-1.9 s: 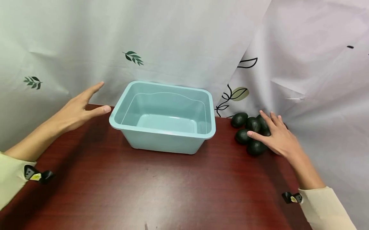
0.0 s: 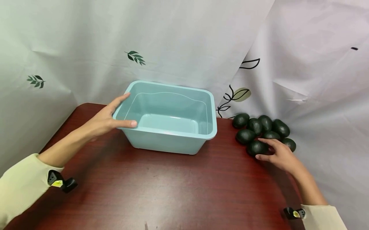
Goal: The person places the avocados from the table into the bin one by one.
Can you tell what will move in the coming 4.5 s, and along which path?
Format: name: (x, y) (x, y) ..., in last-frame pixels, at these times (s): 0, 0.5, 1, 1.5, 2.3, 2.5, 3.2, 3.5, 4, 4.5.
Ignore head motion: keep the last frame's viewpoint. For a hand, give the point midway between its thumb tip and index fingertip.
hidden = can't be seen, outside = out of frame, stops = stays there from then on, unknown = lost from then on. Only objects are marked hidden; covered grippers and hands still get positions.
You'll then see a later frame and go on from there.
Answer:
dark green avocado: (258, 148) (257, 148) (256, 148) (253, 146) (252, 148) (253, 148) (252, 140) (253, 134) (253, 126) (251, 120)
right hand: (256, 149) (256, 148) (255, 148) (255, 146) (254, 147) (254, 148) (254, 141) (255, 134) (254, 126) (252, 120)

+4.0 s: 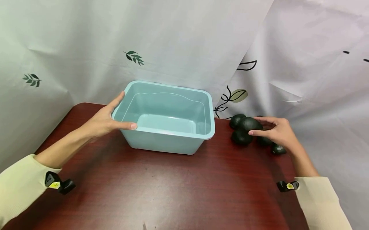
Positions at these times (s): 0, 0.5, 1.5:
dark green avocado: (250, 126) (248, 120) (240, 109)
right hand: (251, 126) (249, 120) (240, 108)

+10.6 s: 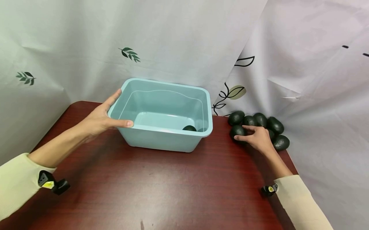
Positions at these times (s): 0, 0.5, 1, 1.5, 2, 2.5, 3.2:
dark green avocado: (239, 134) (239, 130) (241, 122) (242, 117) (241, 111) (239, 106) (234, 99)
right hand: (238, 131) (239, 128) (240, 121) (241, 115) (240, 110) (237, 104) (231, 98)

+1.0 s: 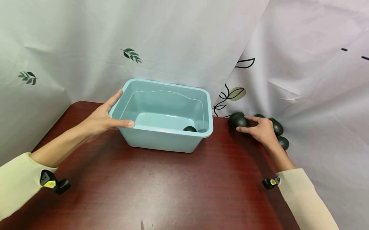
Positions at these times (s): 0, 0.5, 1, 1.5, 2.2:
dark green avocado: (241, 123) (243, 118) (242, 112) (239, 107) (234, 100)
right hand: (240, 122) (241, 116) (240, 111) (238, 105) (232, 99)

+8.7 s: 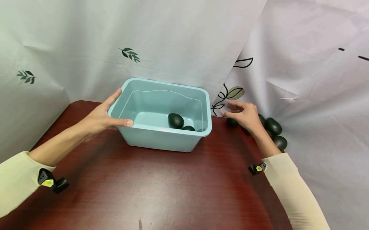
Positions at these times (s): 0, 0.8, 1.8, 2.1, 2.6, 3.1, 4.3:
right hand: (223, 107) (233, 115) (243, 118) (247, 119) stops

